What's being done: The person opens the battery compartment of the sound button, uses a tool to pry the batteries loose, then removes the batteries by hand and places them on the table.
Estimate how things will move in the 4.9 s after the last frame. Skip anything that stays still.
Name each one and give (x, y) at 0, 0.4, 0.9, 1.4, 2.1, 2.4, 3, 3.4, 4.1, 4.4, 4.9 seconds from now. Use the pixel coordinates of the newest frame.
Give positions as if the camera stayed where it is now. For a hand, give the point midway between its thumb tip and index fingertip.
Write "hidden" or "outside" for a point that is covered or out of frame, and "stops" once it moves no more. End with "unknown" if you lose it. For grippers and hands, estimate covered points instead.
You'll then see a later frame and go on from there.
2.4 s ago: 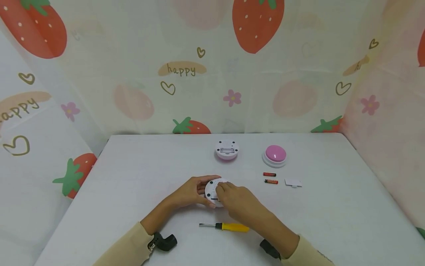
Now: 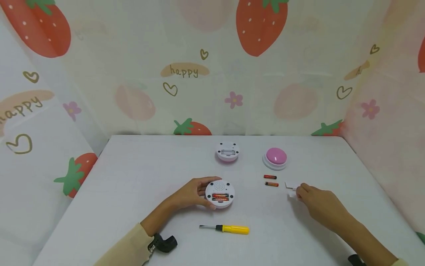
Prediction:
yellow-handled screwdriver: (226, 228) (226, 228) (226, 228) (226, 228) (226, 228) (225, 228) (225, 228) (226, 226) (231, 214) (238, 202) (248, 190)
right hand: (292, 194) (293, 196) (290, 197) (264, 201) (227, 220) (224, 224) (224, 225) (225, 224) (229, 212) (234, 201) (244, 189)

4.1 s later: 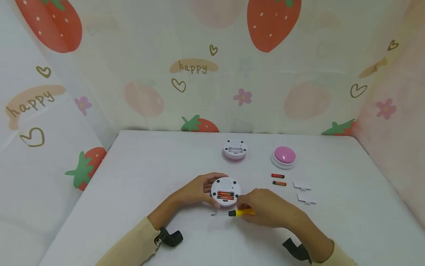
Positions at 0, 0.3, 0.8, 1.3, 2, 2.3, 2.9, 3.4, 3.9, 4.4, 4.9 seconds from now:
yellow-handled screwdriver: (238, 213) (245, 201) (255, 188) (253, 186) (252, 187) (252, 187) (252, 186) (253, 186) (254, 185) (254, 185) (256, 182)
right hand: (235, 210) (242, 200) (252, 188) (249, 186) (247, 186) (247, 187) (247, 185) (247, 183) (249, 184) (250, 183) (251, 181)

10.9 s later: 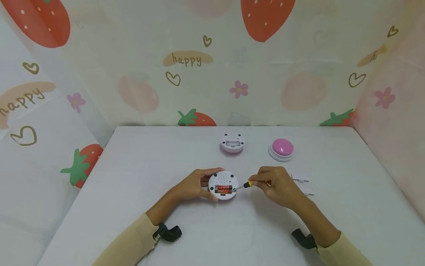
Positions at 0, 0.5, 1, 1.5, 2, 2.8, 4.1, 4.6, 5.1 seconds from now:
yellow-handled screwdriver: (251, 183) (252, 183) (248, 187) (233, 211) (231, 217) (232, 226) (232, 233) stops
right hand: (247, 179) (247, 179) (243, 184) (228, 206) (227, 213) (229, 223) (229, 185) stops

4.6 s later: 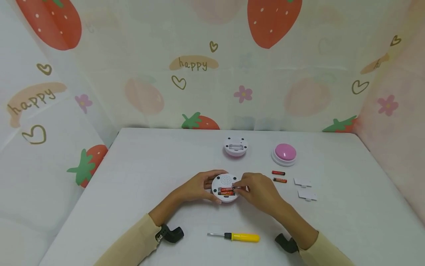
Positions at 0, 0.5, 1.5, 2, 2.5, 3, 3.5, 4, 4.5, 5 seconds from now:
red and black battery: (227, 189) (227, 189) (231, 188) (245, 184) (260, 186) (269, 185) (277, 185) (278, 185) (278, 187) (279, 191)
right hand: (231, 186) (230, 186) (233, 185) (246, 183) (261, 184) (269, 183) (275, 182) (277, 182) (277, 184) (274, 182)

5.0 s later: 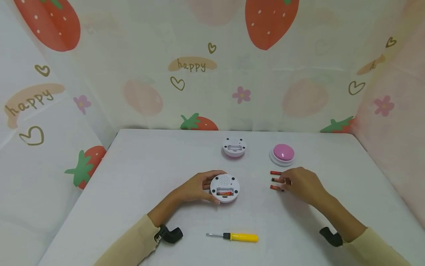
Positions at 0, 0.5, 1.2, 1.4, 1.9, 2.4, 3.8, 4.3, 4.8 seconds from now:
red and black battery: (225, 194) (225, 194) (225, 194) (225, 193) (225, 194) (225, 195) (235, 185) (255, 191) (272, 195)
right hand: (273, 182) (254, 185) (227, 189) (225, 190) (226, 191) (226, 191) (237, 184) (256, 190) (272, 193)

